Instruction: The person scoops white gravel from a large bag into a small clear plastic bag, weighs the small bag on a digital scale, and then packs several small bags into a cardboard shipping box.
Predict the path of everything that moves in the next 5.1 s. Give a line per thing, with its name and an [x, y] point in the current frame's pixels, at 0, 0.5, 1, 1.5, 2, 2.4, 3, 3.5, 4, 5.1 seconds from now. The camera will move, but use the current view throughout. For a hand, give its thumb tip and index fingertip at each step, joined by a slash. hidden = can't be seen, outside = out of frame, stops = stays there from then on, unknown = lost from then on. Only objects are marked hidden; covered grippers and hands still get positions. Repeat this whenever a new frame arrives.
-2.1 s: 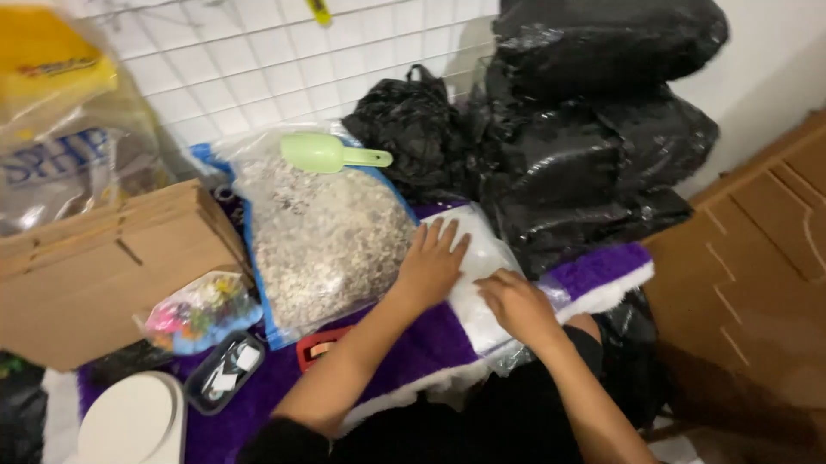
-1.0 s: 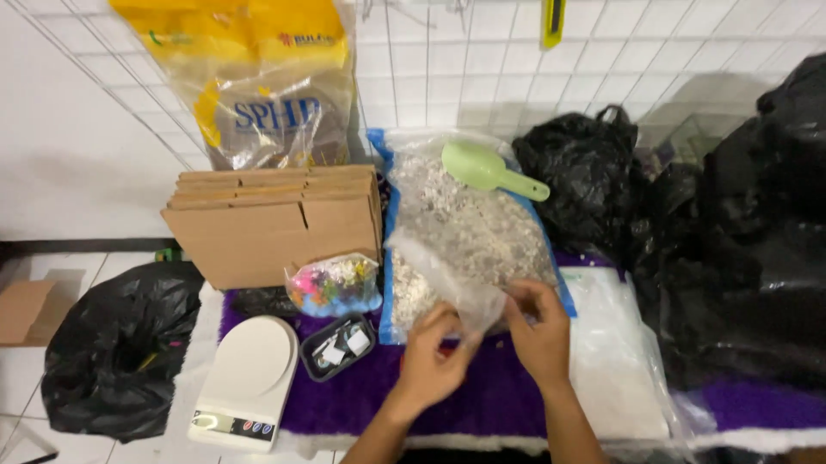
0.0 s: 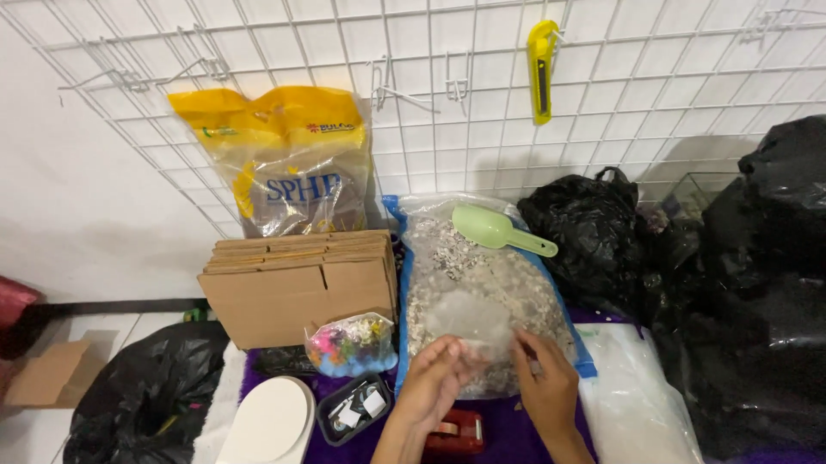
small clear plastic bag: [470, 327] [495, 340] [492, 350] [488, 361] [484, 289] [479, 285] [469, 301] [477, 293] [478, 295] [482, 297]
left hand: [457, 348]/[463, 352] [478, 353]/[482, 329] [479, 369]/[473, 346] [466, 362]/[470, 363] [468, 303]/[457, 295] [466, 300]/[467, 290] [454, 288]/[457, 288] [467, 297]/[458, 287] [462, 301]/[460, 279] [463, 307]/[456, 282]
right hand: [515, 352]/[519, 334] [531, 365]/[522, 360] [524, 373]/[519, 360] [489, 388]/[504, 370] [504, 309]/[501, 281] [504, 298]/[503, 285] [487, 305]/[474, 296] [485, 289]/[493, 289] [498, 299]/[499, 285] [507, 296]/[507, 271]

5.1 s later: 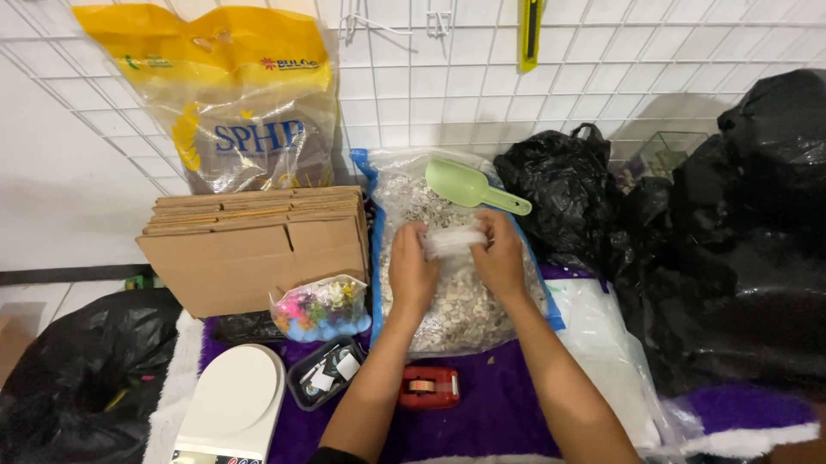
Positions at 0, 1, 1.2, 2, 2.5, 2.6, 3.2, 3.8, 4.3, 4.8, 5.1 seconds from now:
small clear plastic bag: [453, 245] [453, 232] [450, 233] [462, 237] [451, 236] [453, 235] [453, 241] [432, 231] [425, 230] [396, 228] [404, 228]
left hand: [433, 256]/[426, 230] [448, 249]/[432, 250] [441, 242]/[430, 251] [456, 255]/[437, 263] [445, 247]/[428, 261] [444, 248]/[426, 260] [432, 237]/[440, 218] [412, 226]/[410, 217] [408, 224]/[416, 221] [385, 224]/[401, 219] [390, 222]/[407, 223]
right hand: [477, 244]/[479, 218] [451, 243]/[481, 199] [444, 246]/[474, 210] [470, 243]/[482, 225] [448, 249]/[465, 213] [458, 243]/[468, 213] [451, 250]/[465, 229] [430, 274]/[437, 242] [427, 269]/[428, 248] [504, 198]/[511, 190] [510, 200]/[517, 200]

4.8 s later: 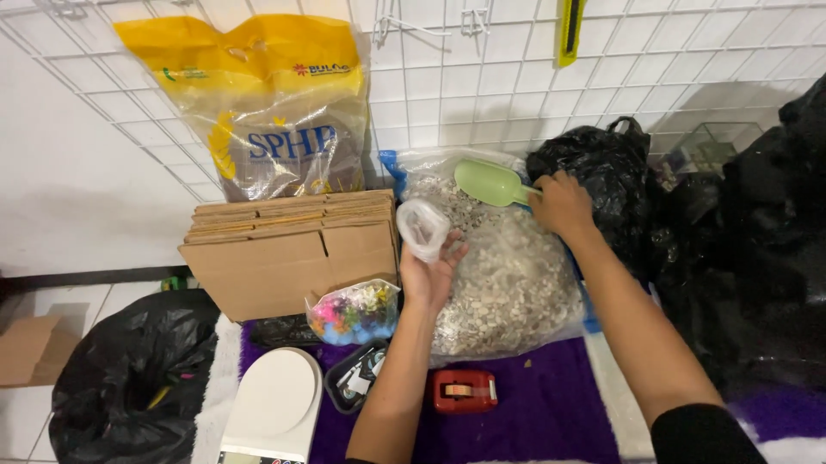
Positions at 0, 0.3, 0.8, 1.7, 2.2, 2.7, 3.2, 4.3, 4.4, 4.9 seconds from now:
small clear plastic bag: [423, 229] [432, 230] [431, 239] [430, 239] [430, 243] [423, 241] [427, 241] [446, 217] [449, 218] [453, 215]
light green plastic scoop: [501, 186] [504, 189] [508, 202] [488, 202] [474, 200] [471, 182] [485, 178] [551, 182] [551, 183] [517, 187]
left hand: [412, 226]/[428, 220] [418, 224]/[434, 224] [415, 235]/[429, 230] [412, 236]/[421, 226] [413, 239]/[427, 241] [401, 237]/[416, 227] [406, 234]/[420, 223] [431, 206]/[445, 205] [432, 207]/[446, 205] [440, 207]/[452, 206]
right hand: [532, 196]/[540, 188] [539, 199]/[546, 198] [536, 204]/[544, 223] [509, 205]/[515, 209] [487, 201]/[487, 201] [482, 177]/[486, 186] [500, 163]/[494, 180] [596, 164]/[576, 170] [595, 162]/[574, 167] [550, 162]/[530, 169]

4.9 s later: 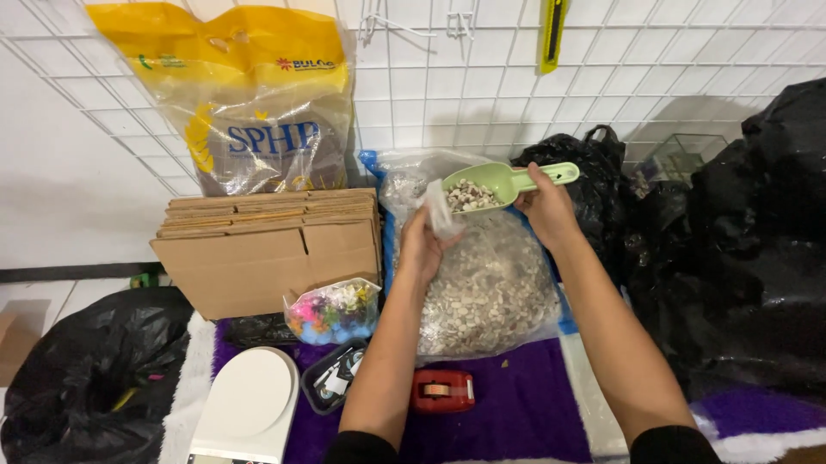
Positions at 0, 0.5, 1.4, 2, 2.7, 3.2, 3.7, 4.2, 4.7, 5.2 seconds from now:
small clear plastic bag: [439, 211] [437, 213] [446, 217] [439, 217] [432, 218] [432, 217] [425, 213] [423, 217] [416, 218] [423, 206]
light green plastic scoop: [501, 184] [500, 190] [502, 183] [496, 179] [487, 184] [481, 178] [476, 184] [501, 185] [476, 200] [484, 200]
left hand: [426, 203]/[437, 203] [425, 203]/[431, 198] [443, 187]/[428, 204] [432, 199]/[441, 199] [421, 195]/[434, 200] [419, 193]/[432, 198] [413, 194]/[427, 198] [413, 203]/[419, 205] [406, 202]/[416, 209] [428, 204]/[413, 200]
right hand: [532, 161]/[514, 168] [524, 159]/[506, 167] [524, 151]/[509, 168] [522, 148]/[506, 165] [508, 151]/[493, 165] [500, 155]/[486, 161] [486, 166]/[476, 170] [516, 171]/[506, 173] [477, 202]/[470, 194] [486, 193]/[486, 190]

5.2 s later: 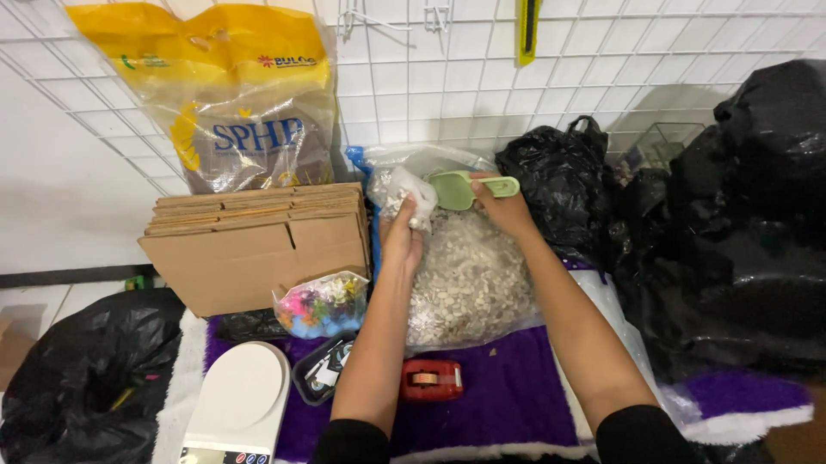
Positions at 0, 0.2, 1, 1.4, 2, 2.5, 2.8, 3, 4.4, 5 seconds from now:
small clear plastic bag: [408, 197] [411, 199] [397, 225] [283, 338] [264, 341] [258, 359] [252, 357] [246, 358] [229, 372] [228, 371]
left hand: [412, 194]/[398, 192] [412, 197]/[403, 193] [411, 232]/[390, 224] [224, 406]/[193, 402] outside/[233, 458] outside/[138, 453] outside/[148, 446] outside/[137, 452] outside/[143, 458] outside/[148, 455]
right hand: [470, 183]/[471, 179] [490, 193]/[504, 165] [425, 221]/[425, 225] [307, 314]/[296, 303] [283, 318]/[278, 309] [271, 335]/[268, 329] [266, 332]/[264, 325] [262, 335]/[260, 326] [250, 347]/[245, 319] [236, 365]/[232, 325]

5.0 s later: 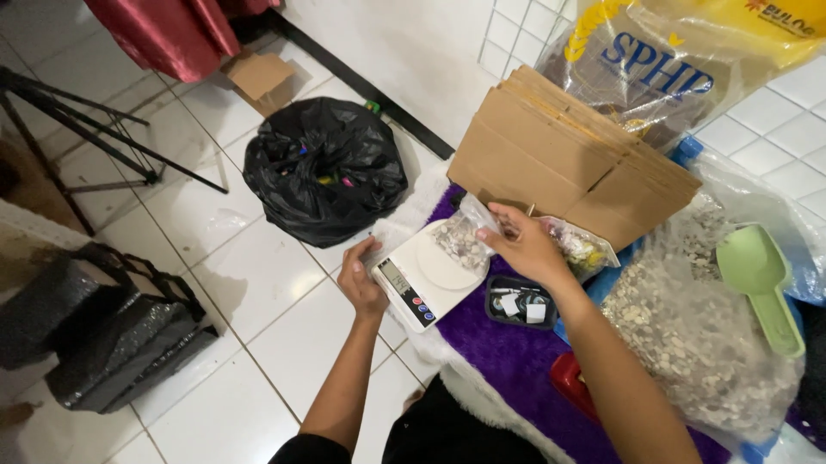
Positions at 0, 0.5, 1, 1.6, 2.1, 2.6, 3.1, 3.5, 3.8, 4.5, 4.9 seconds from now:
small clear plastic bag: [465, 235] [477, 222] [745, 306] [747, 320] [751, 294] [726, 289] [728, 287] [729, 289] [737, 290] [573, 229] [458, 225]
left hand: [352, 262]/[374, 238] [386, 268]/[377, 230] [723, 343]/[734, 312] [753, 359]/[750, 316] [772, 299]/[744, 289] [743, 302]/[723, 286] [761, 299]/[717, 279] [764, 293]/[724, 282] [775, 300]/[740, 285] [567, 230]/[570, 211] [437, 242]/[433, 184]
right hand: [479, 237]/[491, 205] [495, 228]/[491, 206] [749, 318]/[805, 243] [742, 337]/[746, 344] [784, 303]/[763, 315] [744, 305]/[740, 305] [741, 299]/[731, 302] [747, 301]/[734, 301] [751, 302]/[743, 297] [593, 257]/[600, 239] [481, 257]/[493, 209]

